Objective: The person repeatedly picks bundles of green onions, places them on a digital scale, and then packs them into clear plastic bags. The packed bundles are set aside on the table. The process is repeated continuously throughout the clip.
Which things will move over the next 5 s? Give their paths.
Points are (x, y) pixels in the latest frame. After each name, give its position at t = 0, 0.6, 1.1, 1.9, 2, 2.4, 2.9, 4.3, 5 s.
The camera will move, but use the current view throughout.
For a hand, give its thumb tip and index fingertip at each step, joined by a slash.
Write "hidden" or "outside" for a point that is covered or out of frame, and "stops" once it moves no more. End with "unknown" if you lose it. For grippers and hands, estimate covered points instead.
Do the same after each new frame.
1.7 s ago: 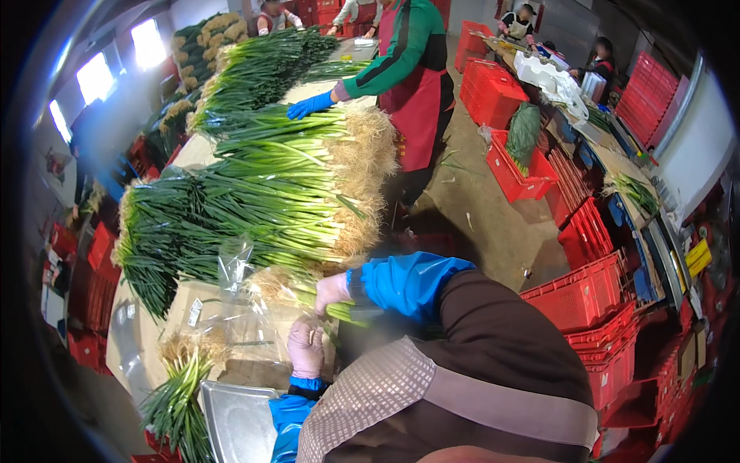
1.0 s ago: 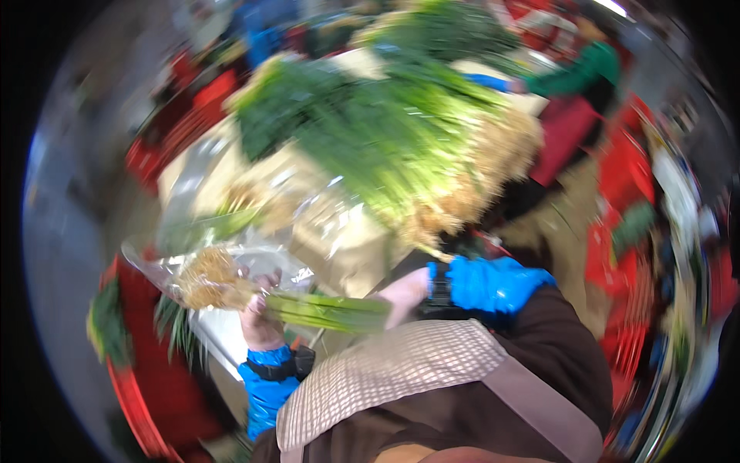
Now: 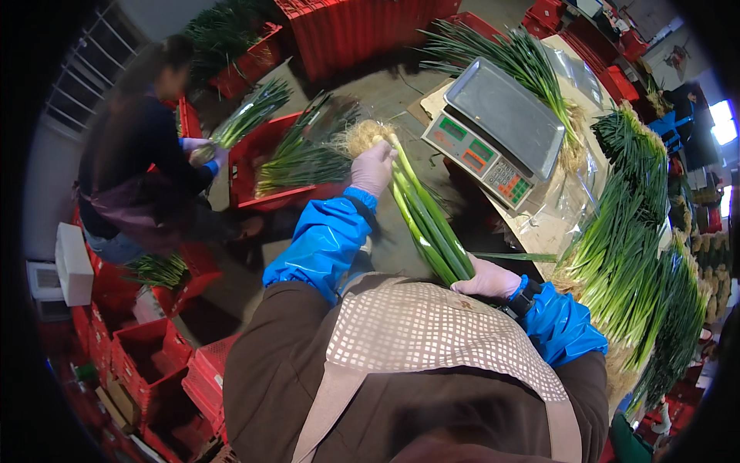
bundle of green onions: (422, 218) (424, 226) (425, 228) (459, 211) (461, 219) (447, 204) (404, 193) hidden hidden
clear plastic bag: (358, 141) (380, 164) (392, 186) (397, 183) (397, 180) (409, 200) (380, 200) hidden hidden
left hand: (396, 152)/(386, 155) (422, 176)/(415, 176) (445, 247)/(442, 243) (446, 187)/(440, 189) (446, 193)/(440, 195) (418, 177)/(412, 181) (387, 172)/(381, 178) (488, 175)/(489, 174) (524, 230)/(539, 220)
right hand: (451, 290)/(445, 254) (441, 267)/(432, 258) (434, 257)/(426, 262) (495, 239)/(478, 245) (495, 240)/(480, 246) (475, 206)/(464, 220) (432, 182)/(431, 195) (534, 290)/(541, 285) (616, 313)/(612, 300)

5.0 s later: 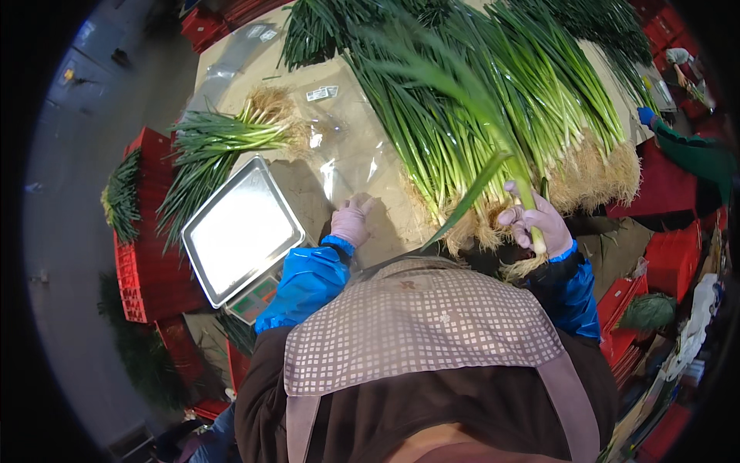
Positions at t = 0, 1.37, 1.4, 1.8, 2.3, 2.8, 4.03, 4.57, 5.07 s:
bundle of green onions: hidden hidden hidden (423, 137) (421, 157) (408, 151) (431, 140) (427, 141) (418, 128)
green onion leaf: (468, 203) (525, 229) (541, 232) hidden hidden hidden hidden hidden hidden
left hand: (373, 231)/(372, 202) (443, 182)/(435, 171) (445, 184)/(436, 175) (444, 174)/(441, 175) (439, 189)/(440, 196) (434, 186)/(439, 181) (442, 177)/(452, 180) stops
right hand: (520, 212)/(503, 188) (511, 239)/(503, 244) (528, 243)/(518, 245) (527, 259)/(537, 238) (451, 221)/(456, 213) (482, 176)/(489, 178) (464, 174)/(453, 173) (463, 188)/(459, 187) (451, 196)/(453, 193)

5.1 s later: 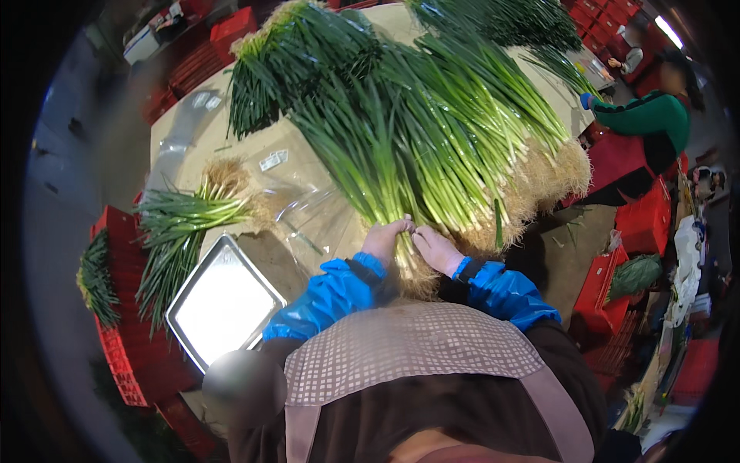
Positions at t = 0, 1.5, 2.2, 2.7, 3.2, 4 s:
bundle of green onions: (370, 179) (360, 183) (385, 178) (346, 183) (224, 296) (231, 297)
left hand: (406, 222)/(409, 222) (417, 214)/(417, 205) (441, 206)/(429, 213) (296, 228)/(316, 184) (163, 394)/(163, 370) (232, 406)/(237, 394)
right hand: (414, 237)/(415, 233) (501, 162)/(492, 161) (431, 245)/(424, 239) (461, 271)/(445, 236) (279, 259)/(248, 262) (268, 271)/(230, 239)

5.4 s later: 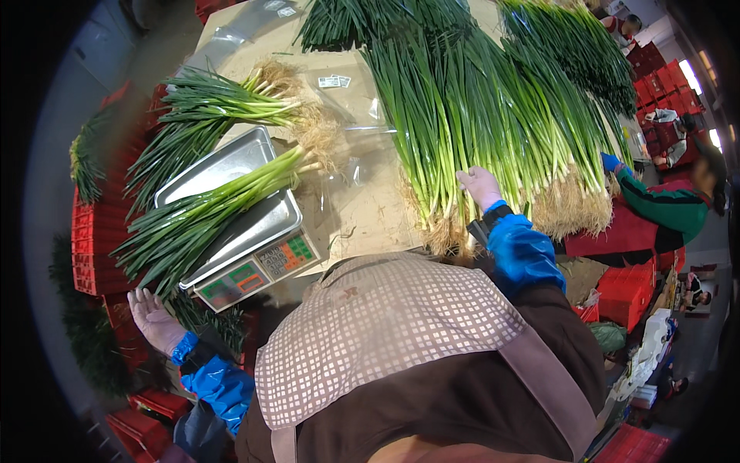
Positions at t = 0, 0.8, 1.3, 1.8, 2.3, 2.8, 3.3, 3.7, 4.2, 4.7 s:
left hand: (133, 307)/(130, 291) (178, 261)/(179, 245) (160, 316)/(158, 304) (181, 243)/(142, 219) (253, 207)/(248, 155) (244, 208)/(245, 159) (242, 207)/(243, 159) (250, 210)/(242, 155) (241, 196)/(220, 156) (249, 208)/(227, 174)
right hand: (456, 174)/(464, 179) (240, 166)/(214, 162) (262, 163)/(245, 142) (350, 100)/(342, 83) (354, 133)/(355, 118) (428, 193)/(435, 190) (431, 191)/(443, 194) (429, 162)/(420, 149) (280, 163)/(263, 141) (270, 241)/(291, 219)

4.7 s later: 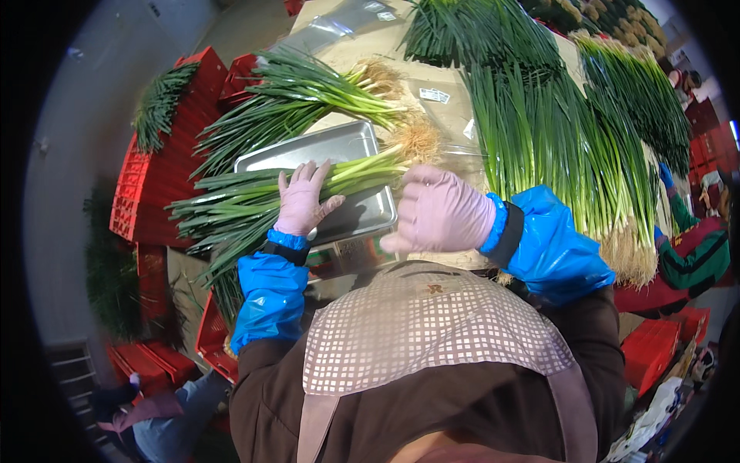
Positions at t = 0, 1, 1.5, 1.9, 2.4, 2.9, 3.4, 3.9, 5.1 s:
bundle of green onions: (310, 188) (310, 188) (310, 188) (310, 188) (310, 188) (310, 188) (313, 190) (369, 194) (587, 292)
clear plastic bag: (445, 141) (445, 141) (445, 141) (445, 141) (445, 141) (445, 141) (445, 141) (445, 141) (435, 156)
left hand: (341, 200)/(325, 161) outside/(236, 435) outside/(262, 448) (167, 415)/(262, 410) (278, 150)/(297, 210) (426, 236)/(422, 253) (343, 195)/(344, 163) (416, 188)/(413, 161) (441, 237)/(438, 229)
right hand: (391, 240)/(418, 224) (411, 262)/(436, 252) (416, 265)/(439, 256) (421, 264)/(440, 256) (428, 223)/(433, 208) (439, 130)/(430, 113) (445, 155)/(447, 145) (455, 156)/(437, 144) (579, 282)/(574, 261)

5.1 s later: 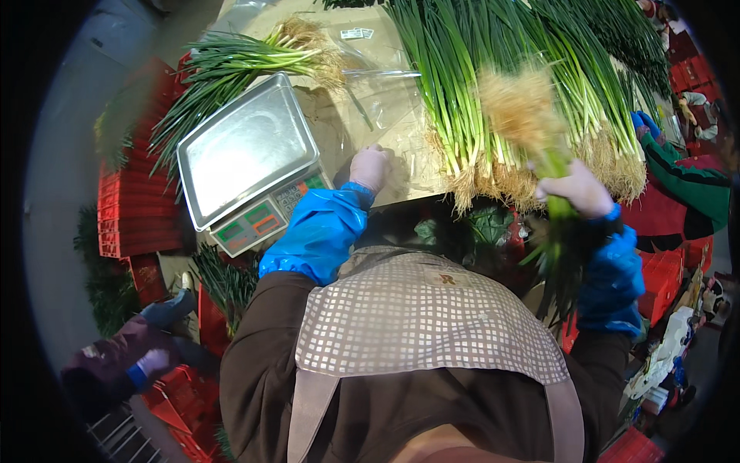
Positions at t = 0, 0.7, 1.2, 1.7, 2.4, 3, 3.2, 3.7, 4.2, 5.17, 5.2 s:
bundle of green onions: (558, 203) (576, 152) (460, 200) (469, 199) (460, 200) (474, 199) (469, 206) (508, 220) (394, 329) (206, 369) (206, 369)
clear plastic bag: (372, 93) (374, 89) (383, 101) (392, 102) (408, 101) (428, 93) (431, 101) (477, 109) (333, 190) (210, 338) (212, 340)
left hand: (390, 170)/(386, 163) (395, 174)/(391, 168) (404, 163)/(410, 156) (413, 173)/(415, 169) (443, 166)/(443, 157) (443, 182)/(446, 177) (456, 183)/(457, 178) (481, 180)/(478, 179) (388, 209)/(392, 185) (219, 310)/(214, 314) (221, 312)/(217, 316)
right hand: (544, 189)/(535, 167) (561, 166)/(555, 140) (431, 208)/(440, 198) (448, 208)/(451, 200) (444, 205)/(445, 203) (458, 189)/(448, 187) (445, 195)/(439, 181) (480, 188)/(473, 172) (422, 253)/(400, 241) (267, 349)/(262, 324) (264, 349)/(260, 325)

